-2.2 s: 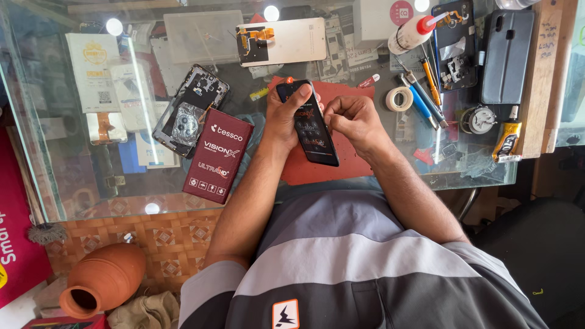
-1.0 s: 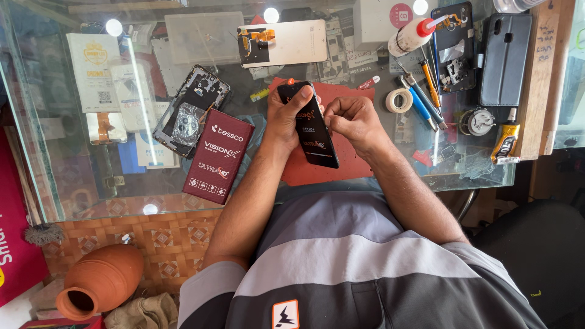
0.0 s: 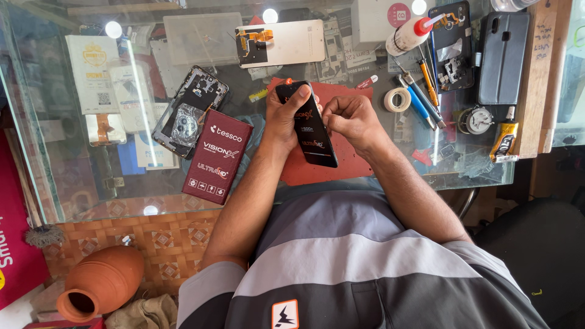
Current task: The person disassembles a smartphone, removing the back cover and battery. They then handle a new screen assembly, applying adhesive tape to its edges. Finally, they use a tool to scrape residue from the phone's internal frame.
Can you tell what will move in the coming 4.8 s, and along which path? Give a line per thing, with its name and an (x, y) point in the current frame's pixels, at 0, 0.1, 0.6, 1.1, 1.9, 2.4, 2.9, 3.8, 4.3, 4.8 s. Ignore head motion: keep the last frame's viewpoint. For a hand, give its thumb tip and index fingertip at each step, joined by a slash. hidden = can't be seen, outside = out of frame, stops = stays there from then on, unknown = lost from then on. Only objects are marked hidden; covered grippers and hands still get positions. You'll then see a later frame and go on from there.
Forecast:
smartphone body (internal frame): (310, 125) (310, 125) (309, 125) (309, 124) (335, 92) (332, 94) (333, 106) stops
new screen assembly with teal backing: (308, 124) (308, 124) (308, 124) (307, 123) (335, 92) (332, 94) (333, 106) stops
left hand: (305, 88)/(305, 94) (306, 89)/(305, 95) (305, 89)/(305, 94) (306, 88)/(305, 92) (310, 93)/(323, 71) (315, 100)/(316, 74) (292, 85)/(320, 85) (324, 103)/(324, 70) (327, 118)/(319, 71) (326, 125)/(314, 71)
right hand: (327, 120)/(325, 121) (327, 120)/(325, 121) (326, 120)/(325, 121) (329, 119)/(326, 120) (340, 135)/(341, 90) (339, 139)/(339, 91) (332, 125)/(336, 100) (347, 114)/(354, 89) (341, 107)/(352, 89) (347, 112)/(350, 83)

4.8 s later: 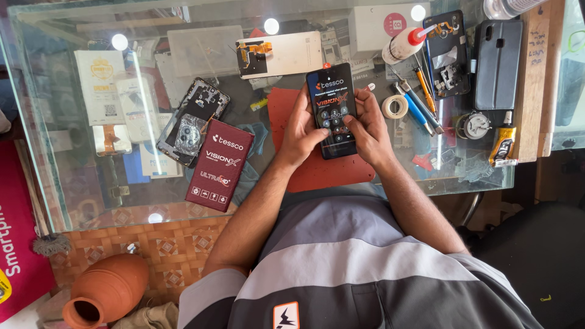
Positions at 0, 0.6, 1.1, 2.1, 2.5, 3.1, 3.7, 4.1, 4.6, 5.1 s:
smartphone body (internal frame): (334, 111) (331, 111) (332, 111) (313, 125) stops
new screen assembly with teal backing: (334, 111) (331, 111) (332, 111) (312, 126) stops
left hand: (325, 131)/(312, 79) (320, 123)/(316, 78) (319, 121)/(319, 79) (303, 107)/(303, 92) (306, 108)/(305, 108) (306, 102)/(304, 103) (307, 101)/(305, 100) (305, 102)/(305, 103) (309, 99)/(307, 97) (308, 98)/(310, 99)
right hand: (346, 118)/(348, 90) (343, 141)/(348, 91) (341, 139)/(347, 90) (334, 133)/(329, 125) (327, 126)/(326, 129) (327, 125)/(324, 128) (327, 122)/(326, 125) (325, 124)/(324, 128) (329, 121)/(328, 125) (329, 120)/(327, 124)

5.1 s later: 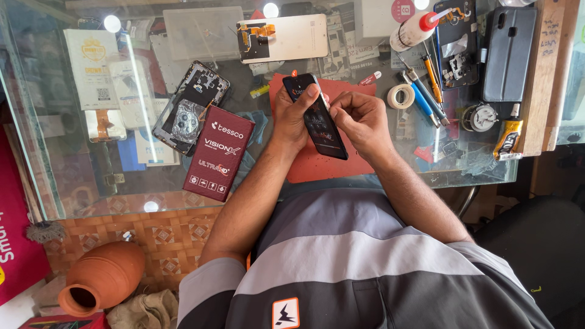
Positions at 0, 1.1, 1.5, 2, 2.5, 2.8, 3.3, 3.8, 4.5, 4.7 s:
smartphone body (internal frame): (316, 118) (315, 118) (315, 120) (314, 118) (314, 119) (315, 118) (315, 119) (315, 118) (323, 105) (321, 112)
left hand: (314, 88)/(315, 88) (311, 88)/(311, 91) (311, 90)/(309, 88) (311, 88)/(311, 89) (310, 88)/(309, 88) (312, 88)/(310, 85) (313, 88)/(312, 86) (314, 88)/(314, 89) (292, 89)/(328, 64) (286, 87)/(336, 71)
right hand: (334, 111)/(333, 115) (332, 112)/(331, 116) (333, 114)/(331, 118) (331, 113)/(330, 117) (332, 113)/(331, 116) (333, 112)/(332, 116) (333, 112)/(332, 116) (334, 111)/(332, 116) (324, 133)/(330, 115) (335, 120)/(343, 103)

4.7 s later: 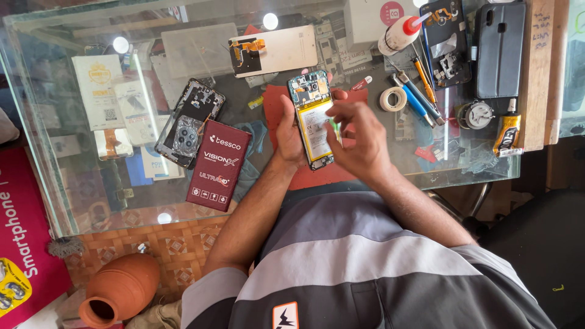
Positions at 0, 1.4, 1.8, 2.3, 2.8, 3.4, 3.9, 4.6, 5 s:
smartphone body (internal frame): (314, 119) (317, 118) (321, 116) (341, 108) (317, 112) (313, 114) (307, 109) (263, 140) (205, 177)
yellow-edged phone battery: (317, 131) (323, 129) (326, 126) (344, 121) (322, 123) (319, 127) (312, 130) (338, 80) (226, 132)
left hand: (277, 97)/(326, 78) (299, 95)/(326, 79) (308, 93)/(323, 77) (331, 83)/(338, 72) (309, 85)/(323, 78) (293, 89)/(320, 79) (271, 96)/(313, 77) (208, 129)/(257, 100) (150, 174)/(186, 141)
right hand: (327, 126)/(333, 109) (338, 126)/(348, 122) (343, 126)/(351, 118) (365, 121)/(374, 118) (344, 119)/(346, 118) (337, 126)/(346, 125) (313, 139)/(327, 136) (339, 88)/(346, 67) (242, 146)/(236, 112)

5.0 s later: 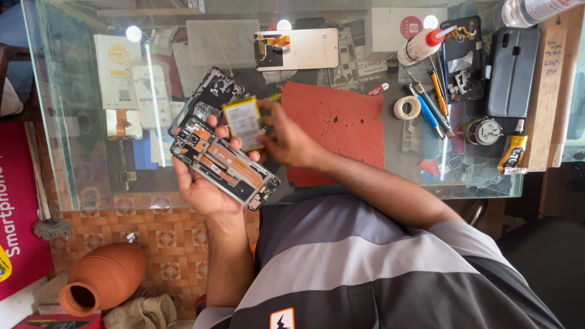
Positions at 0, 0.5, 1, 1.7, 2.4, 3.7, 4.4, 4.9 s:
smartphone body (internal frame): (225, 163) (285, 151) (337, 146) (349, 138) (367, 105) (359, 55) (368, 58) (368, 58)
new screen assembly with teal backing: hidden hidden hidden hidden hidden (317, 142) (337, 157) (321, 153)
yellow-edged phone battery: (245, 124) (246, 147) stops
left hand: (172, 154)/(211, 126) (239, 126)/(277, 99) (310, 117)/(355, 109) (324, 103)/(359, 97) (322, 75)/(372, 60) (278, 107)/(332, 92) (319, 127)/(356, 144) (291, 116)/(340, 109)
right hand: (259, 139)/(258, 105) (324, 111)/(324, 106) (343, 134)/(370, 116) (355, 130)/(359, 117) (353, 169)/(406, 105) (352, 89)/(367, 69) (354, 127)/(357, 112) (406, 80)/(440, 45)

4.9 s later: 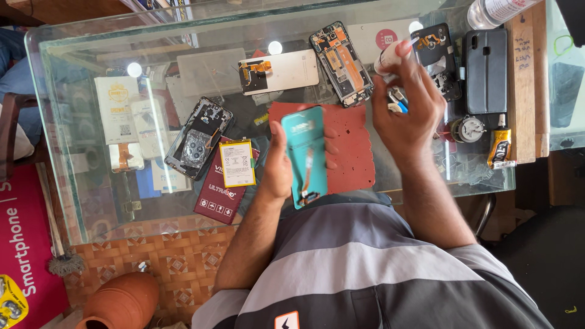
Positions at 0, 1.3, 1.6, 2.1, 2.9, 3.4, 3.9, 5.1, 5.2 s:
new screen assembly with teal backing: (305, 157) (340, 166) (335, 197) (342, 183) (346, 180) stops
left hand: (271, 124)/(320, 113) (312, 232)/(308, 155) (329, 142)/(333, 119) (325, 134)/(333, 121) (340, 133)/(348, 133) (341, 131)/(347, 134) (334, 124)/(346, 129) (338, 136)/(359, 118) (334, 125)/(358, 120)
right hand: (380, 77)/(404, 38) (348, 115)/(342, 118) (320, 157)/(312, 148) (333, 152)/(332, 138) (349, 135)/(352, 125) (352, 136)/(356, 130) (345, 131)/(345, 120) (365, 143)/(367, 128) (361, 140)/(366, 131)

